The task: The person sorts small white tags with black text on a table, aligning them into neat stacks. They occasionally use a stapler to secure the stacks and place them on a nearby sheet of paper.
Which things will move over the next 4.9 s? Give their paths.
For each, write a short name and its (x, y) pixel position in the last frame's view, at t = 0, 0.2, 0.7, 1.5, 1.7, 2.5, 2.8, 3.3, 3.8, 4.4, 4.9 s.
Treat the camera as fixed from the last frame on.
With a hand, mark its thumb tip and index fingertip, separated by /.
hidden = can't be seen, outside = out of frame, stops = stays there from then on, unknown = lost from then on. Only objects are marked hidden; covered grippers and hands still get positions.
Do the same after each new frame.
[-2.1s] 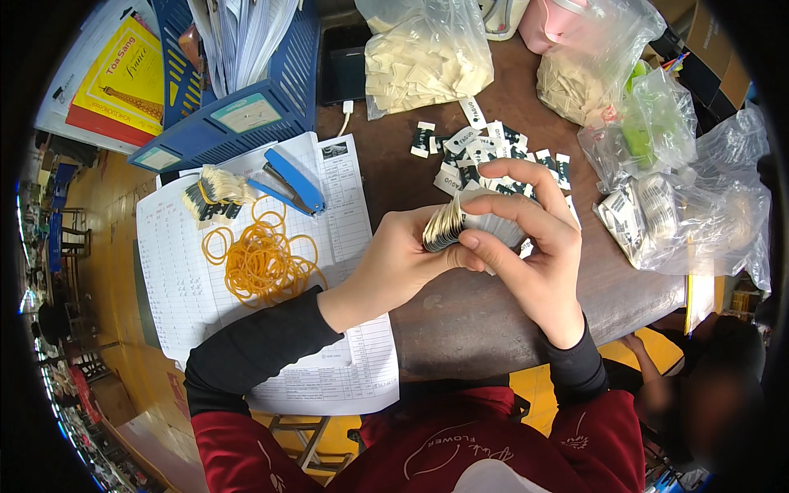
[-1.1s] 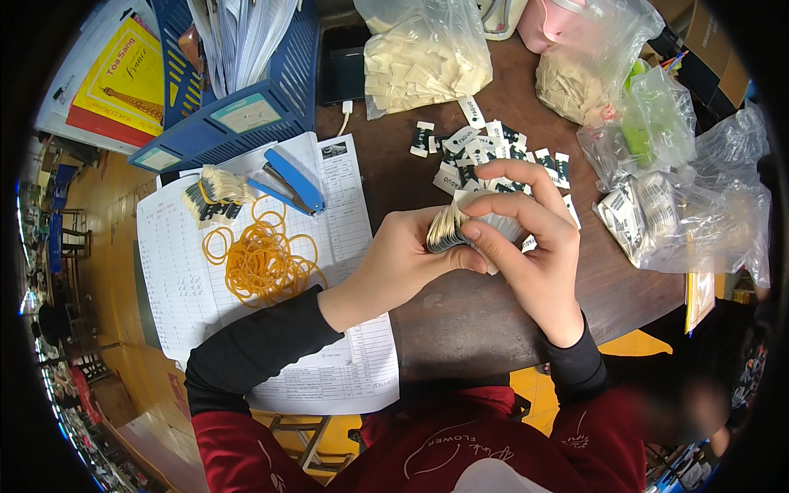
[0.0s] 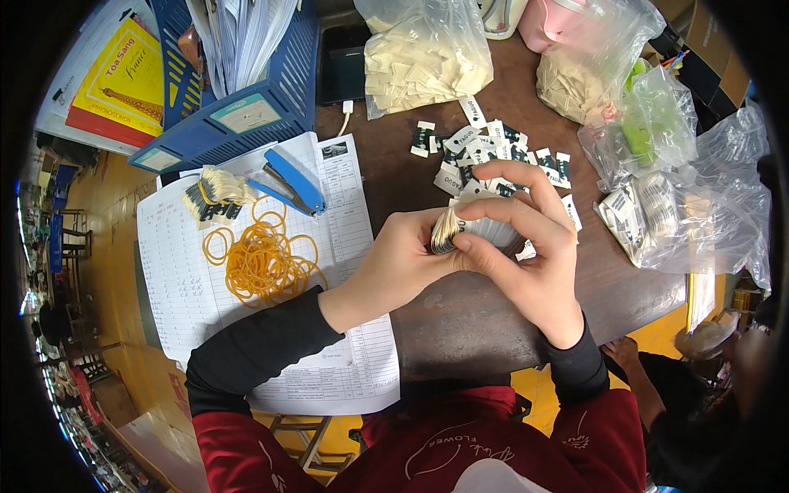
stack of white and black tags: (471, 228) (471, 229) (468, 231) (471, 229) (469, 227) (426, 221) (419, 218) (424, 213) (432, 212) (471, 225) (475, 231)
left hand: (485, 258)/(474, 241) (486, 259)/(475, 244) (483, 264)/(473, 240) (481, 255)/(467, 239) (471, 251)/(460, 232) (451, 236)/(450, 213) (444, 234)/(439, 205) (433, 233)/(434, 206) (435, 231)/(450, 204) (464, 239)/(483, 226) (464, 246)/(491, 222)
right hand: (465, 239)/(468, 213) (471, 232)/(469, 210) (477, 234)/(460, 220) (477, 234)/(476, 218) (469, 234)/(473, 214) (444, 221)/(447, 217) (441, 221)/(434, 219) (426, 233)/(439, 231) (434, 227)/(439, 218) (477, 230)/(467, 214) (479, 232)/(471, 217)

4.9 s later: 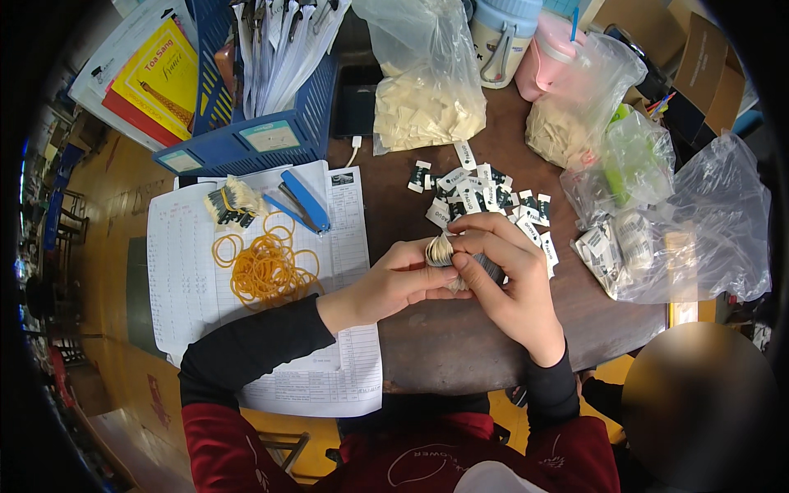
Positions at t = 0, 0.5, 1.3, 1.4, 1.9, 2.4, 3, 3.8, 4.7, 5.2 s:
stack of white and black tags: (459, 258) (459, 256) (460, 256) (461, 257) (463, 260) (464, 260) (464, 261) (454, 237) (448, 244) (427, 253)
left hand: (448, 271)/(473, 252) (450, 274)/(471, 259) (447, 271)/(468, 262) (447, 271)/(466, 264) (453, 278)/(469, 265) (452, 280)/(466, 268) (454, 289)/(471, 267) (417, 266)/(436, 253) (420, 217)/(460, 224) (419, 225)/(448, 223)
right hand: (462, 258)/(455, 245) (463, 253)/(460, 241) (458, 257)/(455, 243) (458, 258)/(455, 244) (452, 264)/(454, 247) (453, 259)/(454, 247) (450, 262)/(459, 241) (455, 234)/(456, 219) (442, 246)/(451, 224) (437, 250)/(443, 234)

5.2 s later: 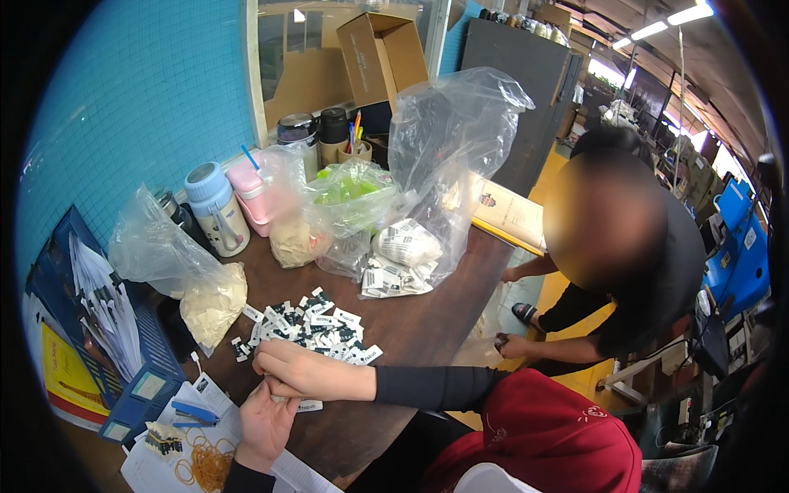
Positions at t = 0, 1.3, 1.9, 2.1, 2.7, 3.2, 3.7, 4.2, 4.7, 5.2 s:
stack of white and black tags: (276, 389) (343, 428) (348, 408) (345, 412) (348, 407) (339, 414) stops
orange rubber band: (234, 453) (234, 453) (234, 453) (234, 453) (251, 461) (349, 380) (361, 386) hidden hidden hidden
single white and black tag: hidden hidden hidden hidden hidden hidden (358, 423) (376, 392) (353, 415) hidden
left hand: (261, 378)/(276, 362) (348, 440)/(315, 417) (356, 431)/(320, 406) (357, 431)/(322, 409) (362, 423)/(337, 410) (349, 427)/(316, 408) (349, 430)/(313, 414) (346, 430)/(314, 413) (348, 428)/(314, 414) (354, 431)/(318, 414)
right hand: (275, 383)/(267, 372) (361, 429)/(324, 412) (366, 411)/(345, 366) (355, 420)/(329, 388) (267, 455)/(261, 453) (365, 409)/(351, 402) (367, 421)/(363, 413) (393, 396)/(396, 391) (364, 428)/(357, 426) (367, 417)/(340, 396)

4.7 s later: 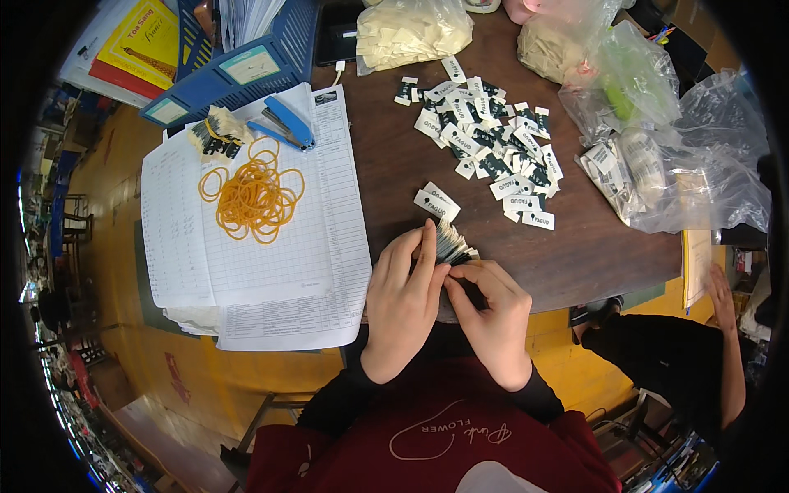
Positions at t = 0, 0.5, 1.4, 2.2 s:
stack of white and black tags: (454, 245) (455, 249) (445, 273) (432, 256)
left hand: (444, 265)/(430, 222) (444, 272)/(432, 225) (439, 290)/(439, 249) (414, 274)/(418, 231)
right hand: (459, 281)/(457, 273) (475, 273)/(478, 231) (457, 292)/(450, 245) (448, 279)/(442, 231)

